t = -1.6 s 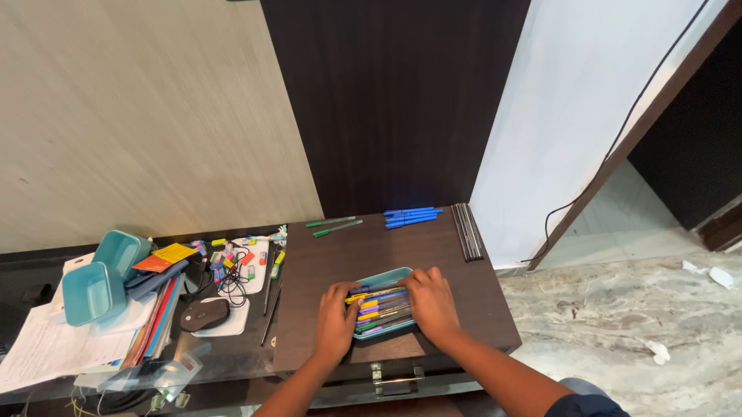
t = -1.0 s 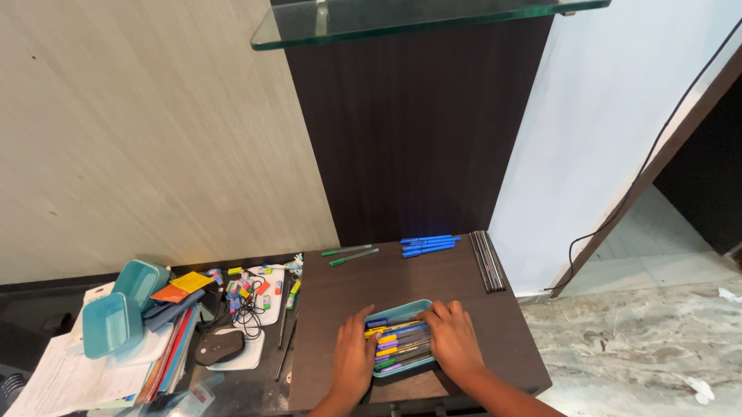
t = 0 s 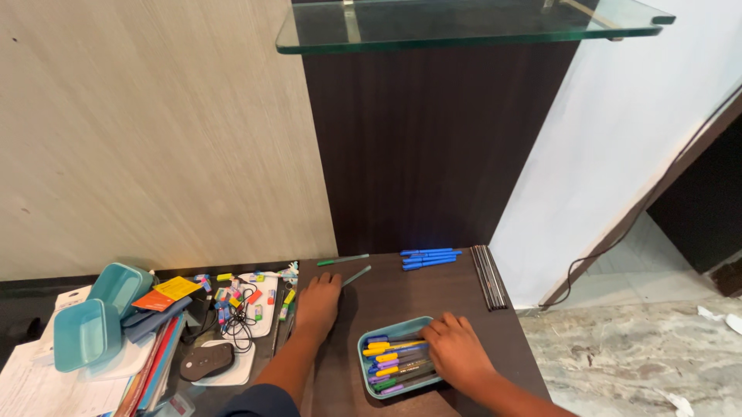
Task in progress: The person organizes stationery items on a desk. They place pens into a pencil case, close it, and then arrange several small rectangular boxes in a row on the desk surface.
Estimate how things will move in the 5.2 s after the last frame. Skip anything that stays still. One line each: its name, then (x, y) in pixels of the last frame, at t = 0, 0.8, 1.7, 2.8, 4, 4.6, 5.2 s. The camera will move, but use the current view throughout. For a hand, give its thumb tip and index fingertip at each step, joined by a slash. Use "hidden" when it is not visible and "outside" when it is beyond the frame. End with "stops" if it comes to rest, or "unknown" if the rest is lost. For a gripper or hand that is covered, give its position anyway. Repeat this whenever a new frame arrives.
green-capped pen: (351, 279) (407, 330) (399, 333) (399, 333) hidden hidden hidden
green-capped pen: (343, 259) (343, 259) (343, 259) (349, 259) (408, 343) hidden hidden
left hand: (331, 295)/(335, 284) (386, 349)/(387, 325) (345, 292)/(339, 272) (337, 269)/(334, 263) (391, 357)/(390, 350) (384, 349)/(380, 338) (365, 340)/(373, 326)
right hand: (434, 348)/(427, 337) (434, 335)/(430, 323) (406, 300)/(408, 293) (395, 308)/(399, 295) (432, 345)/(428, 338) (425, 346)/(427, 345) (417, 325)/(432, 330)

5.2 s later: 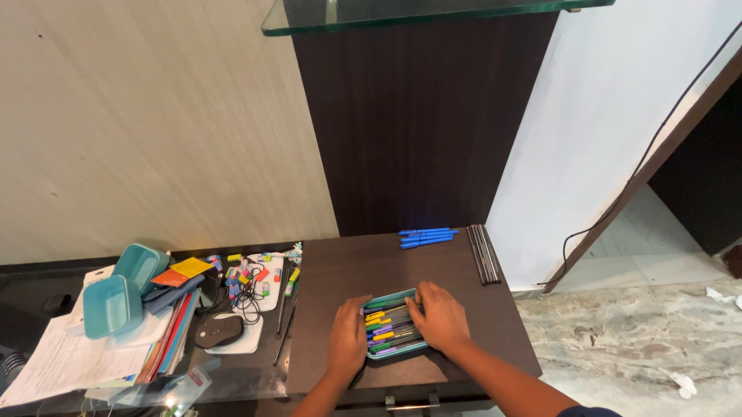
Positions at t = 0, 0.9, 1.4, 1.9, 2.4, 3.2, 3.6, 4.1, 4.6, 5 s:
blue pen: (427, 242) (424, 248) (396, 263) (390, 323) (401, 321) stops
blue pen: (427, 239) (427, 239) (427, 239) (427, 239) (428, 243) (400, 226) (386, 283) (398, 309) stops
left hand: (359, 312)/(368, 299) (362, 302)/(367, 301) (361, 301)/(366, 297) (351, 291)/(356, 285) (403, 256)/(407, 243) (376, 232)/(377, 229) (365, 292)/(361, 286) (373, 316)/(372, 310) (373, 300)/(367, 302) (379, 300)/(370, 306)
right hand: (408, 300)/(423, 304) (429, 260)/(430, 250) (401, 264)/(401, 261) (399, 318)/(397, 313) (409, 299)/(417, 301) (425, 230)/(420, 218) (414, 280)/(415, 275) (422, 311)/(420, 306) (418, 307)/(423, 304) (437, 250)/(438, 238)

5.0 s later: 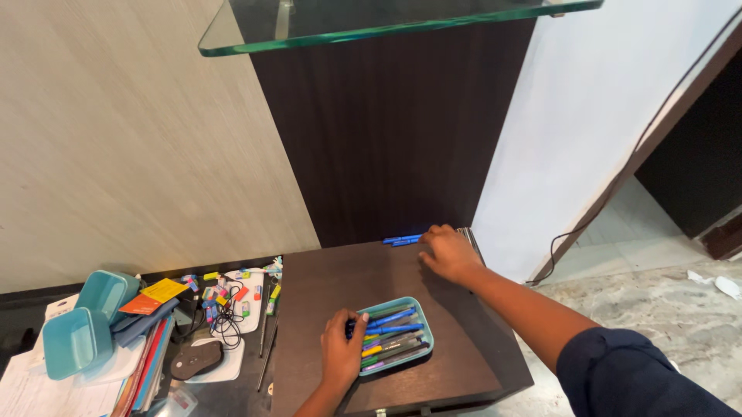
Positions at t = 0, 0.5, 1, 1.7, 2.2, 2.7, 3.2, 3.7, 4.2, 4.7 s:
blue pen: (412, 242) (414, 244) (405, 257) (384, 306) (383, 326) (388, 323) (388, 323) (388, 323) hidden hidden
blue pen: (407, 239) (407, 239) (407, 239) (407, 239) (407, 239) (407, 239) (401, 256) (383, 273) (384, 321) (380, 321)
left hand: (365, 315)/(357, 321) (367, 315)/(359, 324) (370, 312)/(360, 320) (366, 311)/(363, 304) (363, 332)/(358, 323) (329, 320)/(328, 316) stops
right hand: (422, 255)/(422, 243) (417, 261)/(418, 244) (407, 257)/(410, 255) (397, 304)/(395, 297) (401, 322)/(399, 317) (418, 277)/(417, 261) (405, 270)/(400, 256) (392, 279)/(386, 271) (391, 321)/(386, 318) (392, 318)/(388, 316)

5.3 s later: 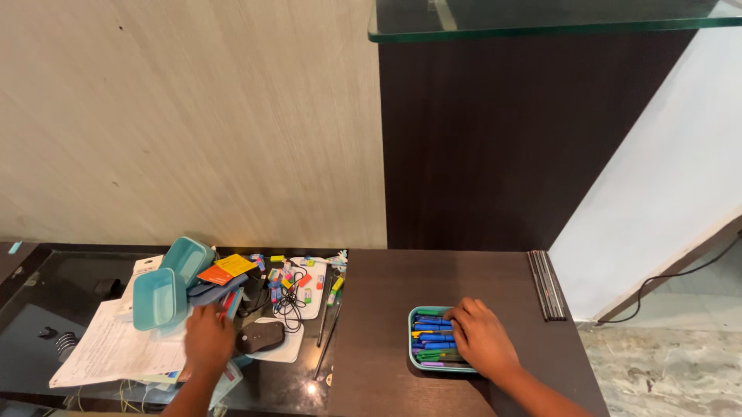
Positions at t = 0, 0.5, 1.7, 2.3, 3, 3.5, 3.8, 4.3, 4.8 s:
white rectangular lid: (301, 288) (301, 288) (301, 288) (301, 288) (285, 272) (380, 253) (455, 317) (464, 341) (455, 329)
left hand: (226, 316)/(223, 309) (229, 345)/(225, 314) (248, 313)/(241, 304) (324, 309)/(274, 301) (279, 265)/(267, 258) (352, 260)/(351, 239) (419, 317)/(424, 307) (439, 362)/(425, 319) (441, 312)/(441, 288)
right hand: (454, 322)/(449, 320) (449, 317)/(447, 315) (452, 315)/(448, 311) (453, 311)/(448, 307) (453, 311)/(447, 305) (470, 275)/(469, 271) (476, 299)/(485, 275) (483, 329)/(489, 301) (453, 319)/(460, 287)

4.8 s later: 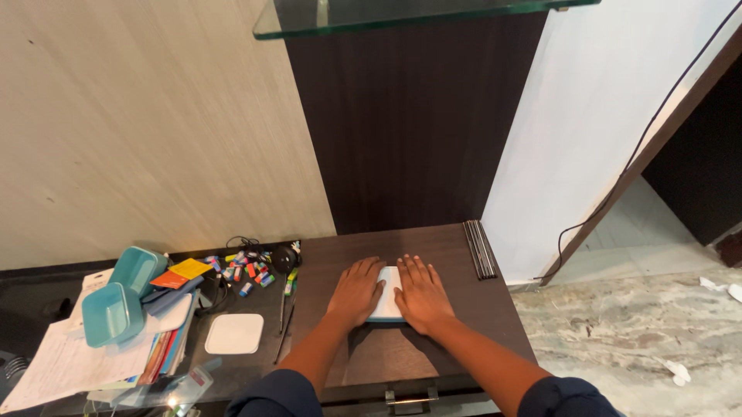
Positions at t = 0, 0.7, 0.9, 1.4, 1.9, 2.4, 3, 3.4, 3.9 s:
teal pencil case box: (388, 315) (382, 291) (381, 287) (381, 282) (379, 266) (377, 263) (353, 309) (196, 361) (210, 360)
white rectangular lid: (390, 292) (381, 265) (381, 259) (380, 256) (378, 239) (376, 239) (352, 295) (192, 346) (204, 347)
left hand: (384, 283)/(383, 262) (380, 263)/(375, 239) (380, 259)/(375, 237) (385, 252)/(372, 238) (377, 236)/(364, 234) (377, 237)/(360, 233) (342, 274)/(322, 269) (164, 353)/(157, 369) (180, 359)/(167, 363)
right hand: (397, 288)/(402, 260) (384, 264)/(390, 238) (384, 263)/(390, 235) (386, 258)/(389, 235) (382, 253)/(394, 223) (380, 255)/(391, 226) (363, 297)/(380, 261) (353, 326)/(368, 291) (348, 326)/(363, 294)

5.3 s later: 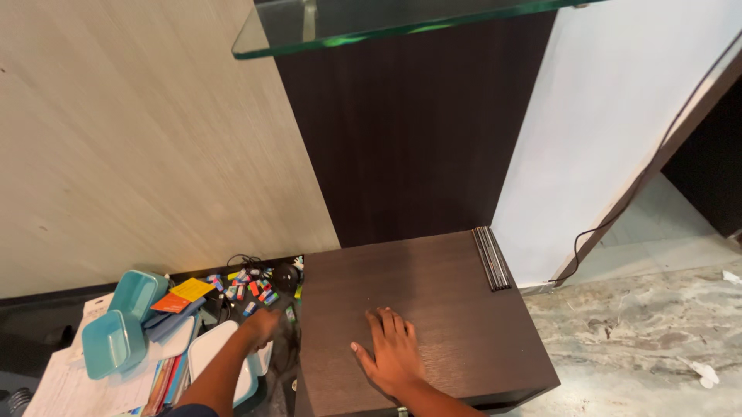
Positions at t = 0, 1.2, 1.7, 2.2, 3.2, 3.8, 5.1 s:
dark striped pencil: hidden (383, 338) (369, 328) (436, 263) (487, 241) stops
dark striped pencil: hidden (460, 264) (465, 255) (465, 255) (465, 255) (466, 245) (484, 260)
left hand: (281, 311)/(276, 329) (380, 309)/(356, 281) (356, 292)/(369, 290) (391, 285)/(380, 272) (402, 315)/(395, 300) (401, 314)/(394, 300) (297, 319)/(299, 295)
right hand: (354, 344)/(370, 311) (459, 287)/(463, 277) (442, 290)/(449, 285) (442, 282)/(448, 284) (472, 267)/(477, 266) (460, 266)/(466, 259) (405, 297)/(404, 281)

